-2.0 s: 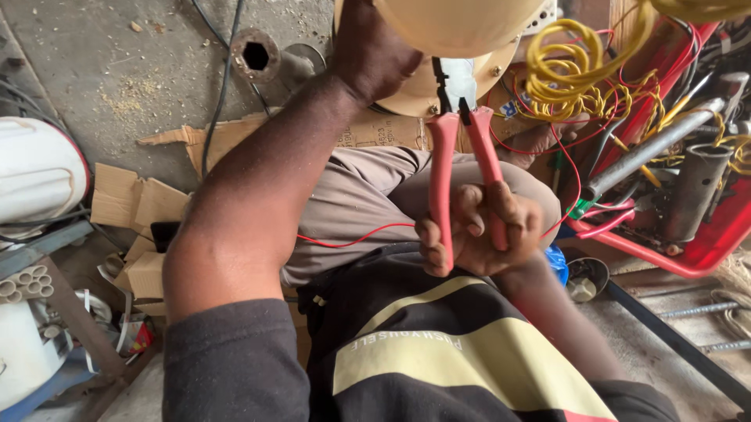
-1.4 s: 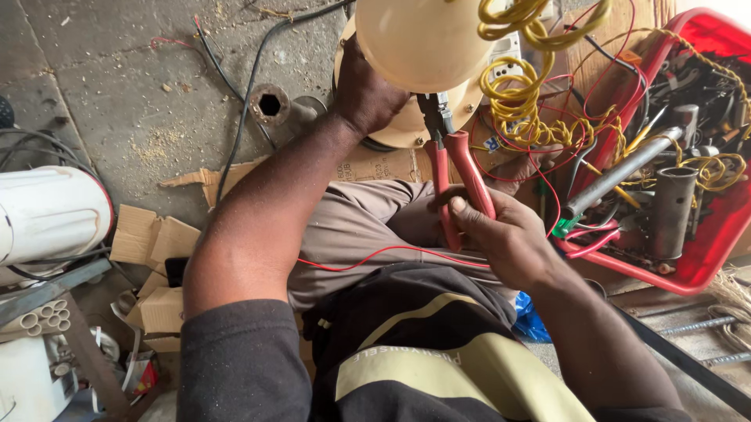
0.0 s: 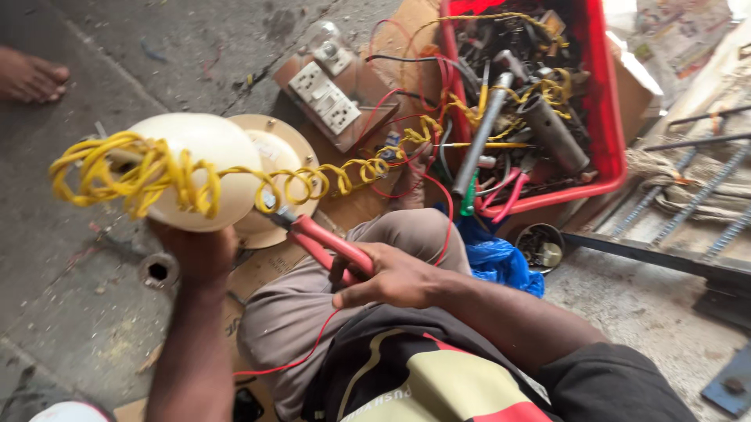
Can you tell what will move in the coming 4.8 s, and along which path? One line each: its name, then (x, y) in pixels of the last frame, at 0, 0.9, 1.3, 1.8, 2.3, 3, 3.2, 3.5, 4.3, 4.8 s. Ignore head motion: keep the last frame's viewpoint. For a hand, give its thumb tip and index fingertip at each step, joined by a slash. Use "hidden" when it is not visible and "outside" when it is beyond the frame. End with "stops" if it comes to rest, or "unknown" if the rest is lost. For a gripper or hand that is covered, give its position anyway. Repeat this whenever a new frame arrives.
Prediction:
red-handled pliers: (300, 226) (332, 210) (407, 147) (421, 212) (403, 209) stops
cream ceiling fan assembly with dome canopy: (217, 173) (230, 164) (243, 151) (222, 188) (222, 188) (236, 171) (227, 173) (228, 168) (263, 147) (270, 156)
left hand: (215, 191)/(192, 170) (295, 152)/(278, 137) (313, 121)/(291, 104) (167, 120)/(162, 115) outside (308, 189)/(185, 98) (295, 172)/(183, 100) (292, 166)/(184, 99) (263, 156)/(210, 131) (128, 128)/(107, 120)
right hand: (337, 301)/(340, 289) (394, 241)/(381, 254) (467, 203)/(453, 197) (465, 264)/(446, 253) (435, 255)/(422, 254) (430, 249)/(418, 248) (433, 251)/(420, 250) (433, 249)/(419, 249) (410, 252)/(399, 250) (435, 249)/(421, 248)

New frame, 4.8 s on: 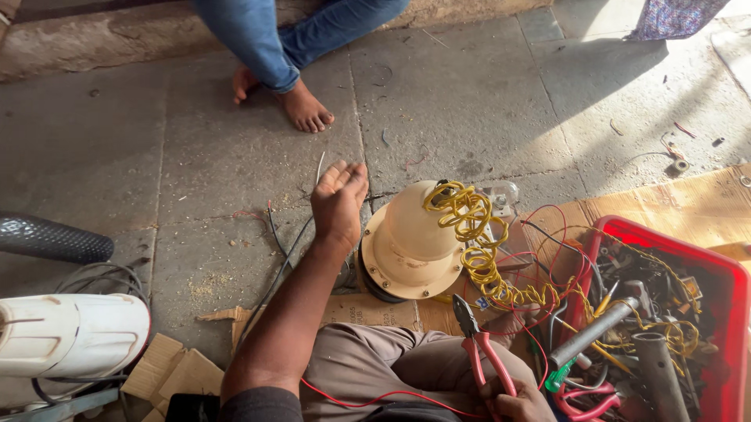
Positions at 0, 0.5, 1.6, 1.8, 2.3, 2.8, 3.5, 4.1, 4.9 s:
red-handled pliers: (474, 338) (483, 345) (478, 336) (478, 337) (479, 338) (471, 342) (461, 345) (452, 344) (476, 343)
cream ceiling fan assembly with dome canopy: (418, 234) (431, 242) (424, 231) (426, 230) (427, 232) (418, 235) (401, 237) (384, 234) (423, 232)
left hand: (361, 166)/(346, 155) (403, 206)/(403, 195) (436, 266)/(410, 211) (435, 279)/(387, 202) (426, 256)/(405, 205) (410, 253)/(404, 210) (425, 249)/(418, 223) (420, 261)/(415, 228) (423, 251)/(411, 225)
right hand: (485, 398)/(471, 389) (502, 411)/(484, 392) (492, 399)/(478, 387) (493, 398)/(479, 387) (494, 399)/(479, 387) (492, 409)/(477, 400) (486, 421)/(474, 413) (472, 416)/(459, 406) outside/(480, 405)

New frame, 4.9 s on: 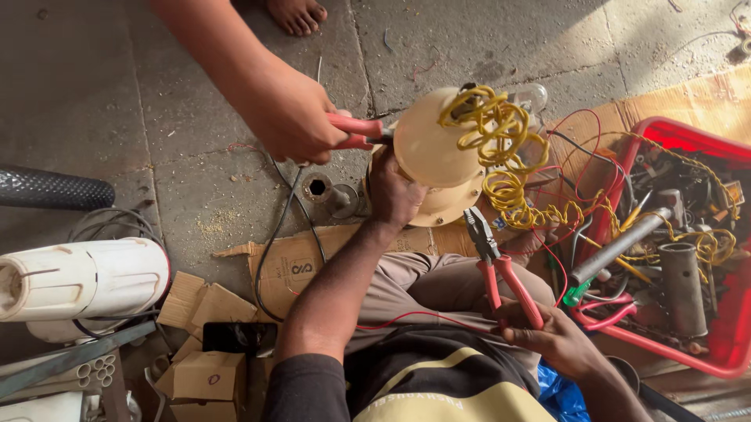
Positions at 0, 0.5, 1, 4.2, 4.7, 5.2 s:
red-handled pliers: (493, 261) (479, 245) (458, 227) (434, 208) (438, 207) (441, 210)
right hand: (509, 334)/(495, 317) (496, 320)/(479, 300) (476, 311)/(457, 280) (448, 285)/(413, 256) (457, 284)/(419, 256) (459, 280)/(424, 256)

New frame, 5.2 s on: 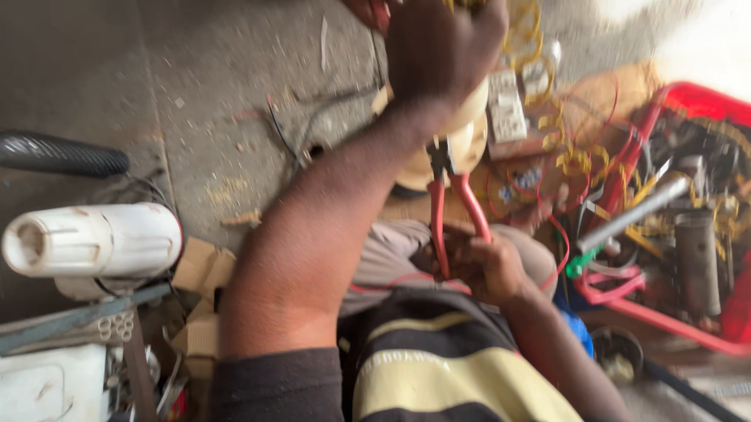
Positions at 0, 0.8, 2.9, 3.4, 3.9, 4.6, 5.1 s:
red-handled pliers: (448, 182) (443, 178) (428, 191) (433, 180) (432, 183) (434, 187) (428, 189)
right hand: (465, 252)/(431, 228) (456, 255)/(421, 231) (437, 278)/(402, 250) (444, 255)/(422, 222) (439, 237)/(415, 230) (426, 268)/(404, 244) (430, 274)/(398, 245)

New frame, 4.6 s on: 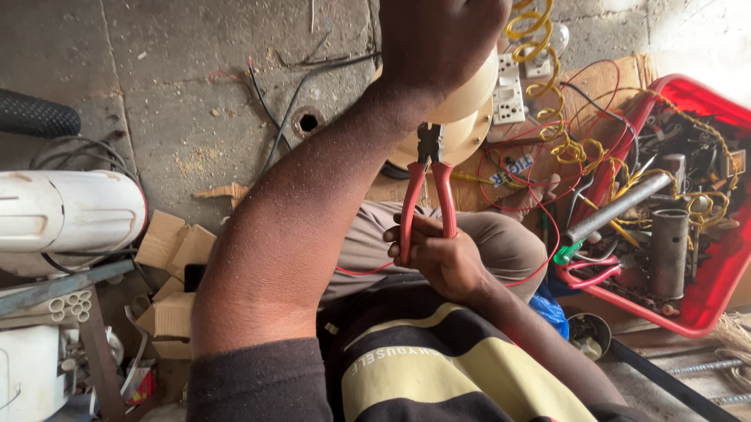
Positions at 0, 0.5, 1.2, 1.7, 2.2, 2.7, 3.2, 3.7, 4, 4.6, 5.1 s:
red-handled pliers: (429, 166) (425, 166) (441, 178) (439, 170) (436, 169) (431, 171) (429, 171) (431, 172) (442, 183) (432, 177) (426, 173)
cream ceiling fan assembly with dome canopy: (455, 97) (452, 88) (446, 75) (449, 74) (450, 78) (449, 81) (444, 77) (441, 77) (440, 69) (454, 74) (454, 78)
right hand: (417, 250)/(394, 224) (420, 255)/(388, 225) (444, 220)/(417, 180) (417, 207)/(412, 201) (416, 213)/(408, 206) (420, 225)/(403, 205) (421, 231)/(391, 207) (421, 235)/(386, 212) (441, 223)/(409, 182) (444, 203)/(427, 173) (421, 226)/(398, 203)

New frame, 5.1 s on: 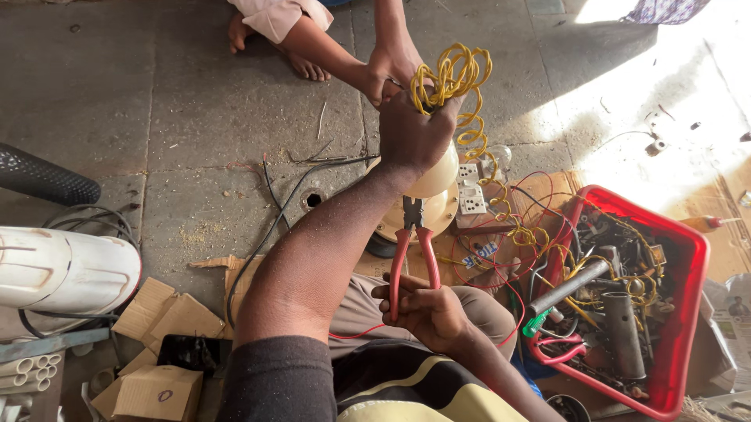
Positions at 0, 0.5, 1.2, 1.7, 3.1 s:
red-handled pliers: (413, 232) (408, 231) (415, 236) (467, 319) (463, 210)
left hand: (459, 94)/(449, 104) (454, 94)/(444, 86) (454, 91)/(439, 79) unknown
right hand: (404, 299)/(384, 279) (404, 311)/(375, 286) (416, 306)/(375, 279) outside/(489, 420) (458, 265)/(465, 257)

